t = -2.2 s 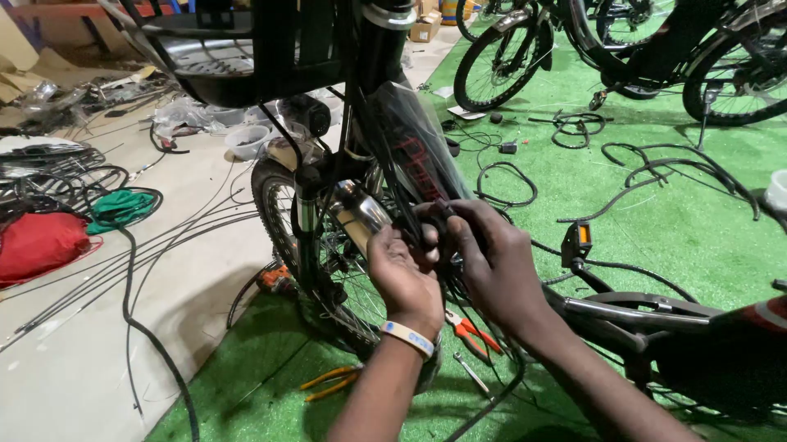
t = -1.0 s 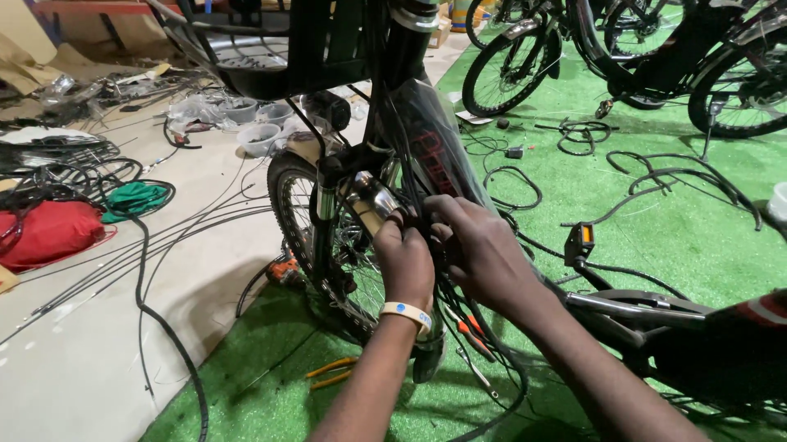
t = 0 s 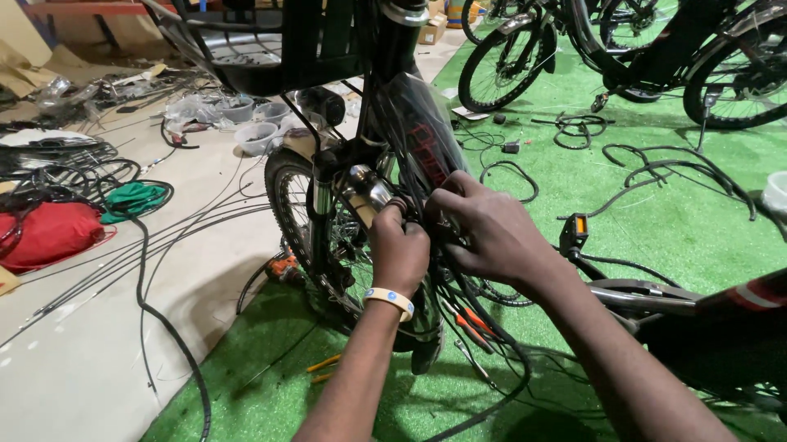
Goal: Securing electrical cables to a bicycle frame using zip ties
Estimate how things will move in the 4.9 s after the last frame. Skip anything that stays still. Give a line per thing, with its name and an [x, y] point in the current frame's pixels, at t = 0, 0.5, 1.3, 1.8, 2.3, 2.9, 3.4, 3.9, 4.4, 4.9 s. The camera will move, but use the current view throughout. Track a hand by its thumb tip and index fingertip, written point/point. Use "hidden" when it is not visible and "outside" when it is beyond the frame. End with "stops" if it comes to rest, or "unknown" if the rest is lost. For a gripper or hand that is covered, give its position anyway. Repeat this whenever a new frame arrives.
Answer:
bundle of black cables: [422, 221] [423, 218] [438, 219] [446, 225] [453, 225] [460, 235] [465, 233] [468, 232] [472, 231] [476, 233]
left hand: [410, 231]/[423, 217] [412, 226]/[433, 210] [434, 228]/[451, 218] [435, 237]/[455, 223] [444, 243]/[466, 232] [455, 239]/[470, 218] [452, 248]/[461, 244] [456, 237]/[465, 236] [465, 237]/[473, 236] [466, 236]/[477, 221]
right hand: [447, 246]/[440, 215] [466, 245]/[447, 214] [450, 225]/[455, 210] [485, 250]/[466, 231] [459, 223]/[466, 222] [481, 222]/[469, 216] [477, 229]/[476, 219] [485, 238]/[480, 214] [484, 227]/[491, 208] [496, 227]/[491, 206]

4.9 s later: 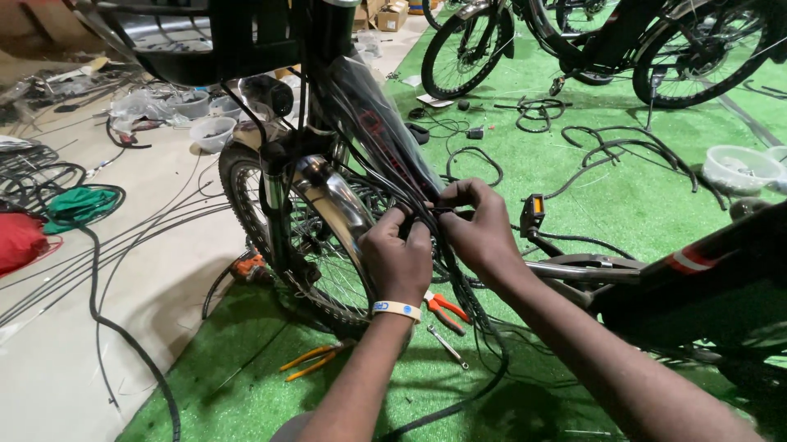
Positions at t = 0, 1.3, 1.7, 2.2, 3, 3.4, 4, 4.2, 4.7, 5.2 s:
bundle of black cables: [429, 220] [428, 223] [429, 226] [429, 226] [413, 217] [407, 221] [410, 215] [407, 206] [407, 214] [397, 217]
left hand: [418, 223]/[428, 207] [409, 227]/[412, 227] [410, 228]/[415, 230] [410, 237]/[413, 216] [400, 222]/[412, 225] [396, 222]/[399, 238] [389, 207]/[397, 225] [391, 205]/[400, 220] [386, 213]/[399, 222] [376, 209]/[385, 217]
right hand: [449, 213]/[443, 192] [440, 214]/[430, 197] [445, 217]/[438, 207] [446, 204]/[443, 200] [423, 211]/[421, 202] [419, 214]/[413, 213] [422, 201]/[418, 205] [412, 209]/[412, 204] [415, 227]/[412, 205] [405, 223]/[402, 209]

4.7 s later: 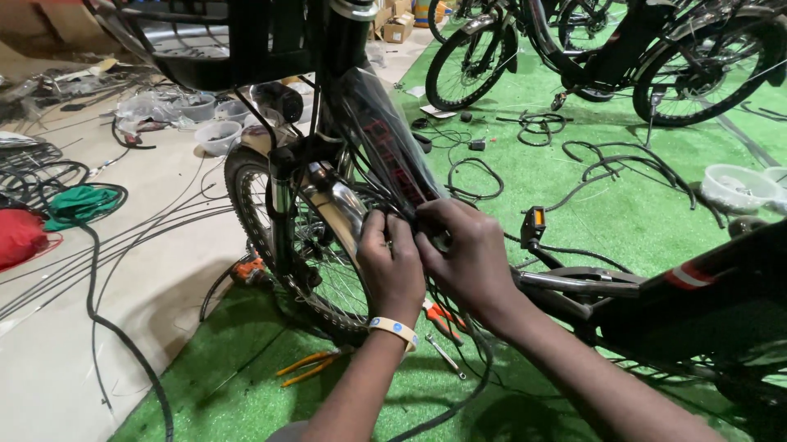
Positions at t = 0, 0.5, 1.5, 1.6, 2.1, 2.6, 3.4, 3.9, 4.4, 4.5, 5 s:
bundle of black cables: [412, 221] [402, 223] [397, 228] [399, 226] [402, 230] [398, 232] [410, 230] [415, 234] [413, 233] [414, 234] [421, 231]
left hand: [392, 219]/[404, 229] [381, 215]/[390, 223] [405, 239]/[409, 244] [405, 239]/[408, 243] [410, 241]/[407, 226] [392, 258]/[399, 237] [404, 243]/[398, 225] [396, 242]/[404, 226] [401, 241]/[414, 229] [401, 242]/[416, 228] [405, 245]/[420, 241]
right hand: [420, 234]/[417, 212] [410, 230]/[408, 216] [409, 224]/[406, 211] [412, 226]/[407, 212] [409, 233]/[402, 217] [407, 239]/[395, 216] [416, 214]/[413, 200] [419, 234]/[422, 212] [417, 225]/[419, 227] [416, 226]/[419, 224] [427, 229]/[427, 221]

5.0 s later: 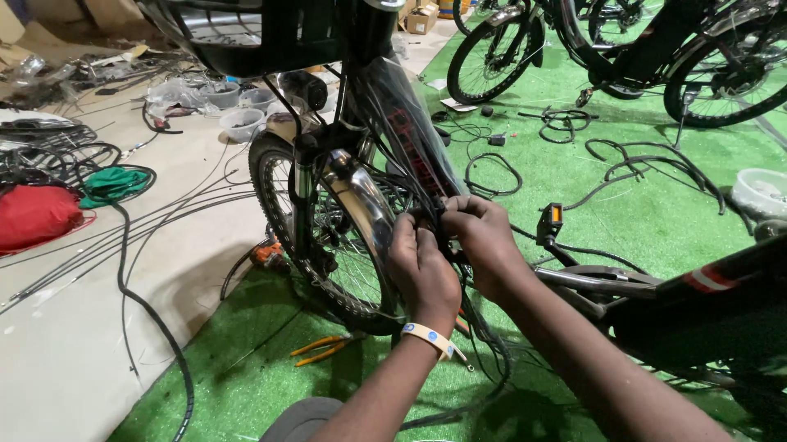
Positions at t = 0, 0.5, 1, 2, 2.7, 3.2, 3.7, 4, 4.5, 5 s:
bundle of black cables: [434, 222] [427, 217] [421, 209] [417, 196] [433, 209] [434, 217] [434, 222] [434, 226] [433, 231] [428, 245]
left hand: [418, 235]/[433, 232] [422, 227]/[421, 211] [410, 208]/[417, 202] [407, 198]/[406, 199] [416, 198]/[416, 202] [413, 197]/[413, 202] [409, 200]/[410, 205] [402, 200]/[407, 206] [404, 201]/[403, 204] [424, 257]/[413, 231]
right hand: [440, 221]/[441, 213] [446, 217]/[435, 197] [437, 200]/[429, 187] [423, 197]/[416, 180] [444, 211]/[447, 193] [448, 216]/[443, 203] [452, 231]/[441, 221] [452, 230]/[440, 227] [447, 258]/[440, 236] [443, 254]/[437, 232]

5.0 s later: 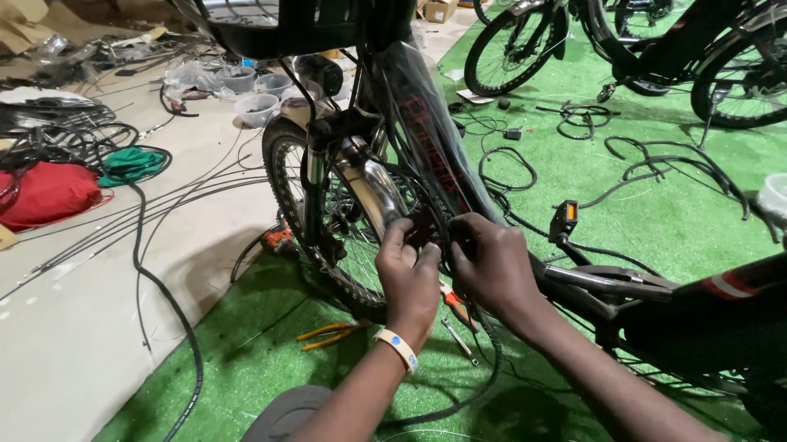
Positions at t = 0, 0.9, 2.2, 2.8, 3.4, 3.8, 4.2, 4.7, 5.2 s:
bundle of black cables: [441, 236] [445, 233] [450, 234] [443, 232] [441, 226] [443, 213] [431, 221] [441, 223] [422, 214]
left hand: [436, 247]/[427, 221] [431, 229]/[432, 222] [442, 230]/[443, 223] [427, 221]/[438, 228] [422, 216]/[426, 242] [431, 216]/[433, 238] [416, 228]/[431, 240] [440, 228]/[440, 227] [414, 231]/[422, 242]
right hand: [456, 246]/[451, 223] [454, 267]/[452, 227] [464, 245]/[452, 227] [455, 244]/[449, 233] [451, 222]/[448, 217] [458, 227]/[452, 207] [447, 231]/[440, 215] [462, 225]/[453, 209] [439, 214]/[430, 205]

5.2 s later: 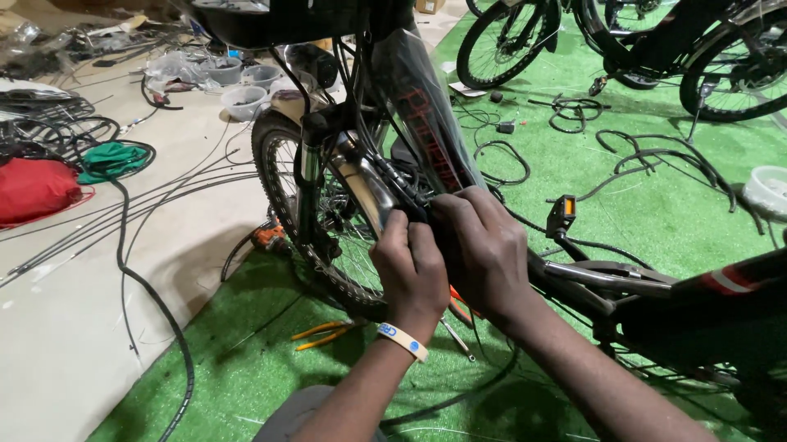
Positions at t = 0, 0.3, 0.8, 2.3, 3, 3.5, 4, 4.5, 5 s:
bundle of black cables: [425, 214] [424, 210] [448, 207] [455, 233] [452, 234] [446, 233] [452, 231] stops
left hand: [417, 230]/[425, 242] [407, 216]/[420, 236] [436, 206]/[437, 231] [435, 218]/[446, 234] [452, 236]/[452, 216] [434, 239]/[436, 246] [438, 232]/[436, 239] [456, 242]/[455, 234] [438, 232]/[435, 231]
right hand: [444, 214]/[435, 204] [440, 204]/[435, 195] [464, 208]/[454, 196] [469, 235]/[460, 220] [468, 242]/[460, 221] [461, 239]/[454, 225] [463, 237]/[462, 231] [475, 249]/[467, 231] [464, 243]/[458, 217]

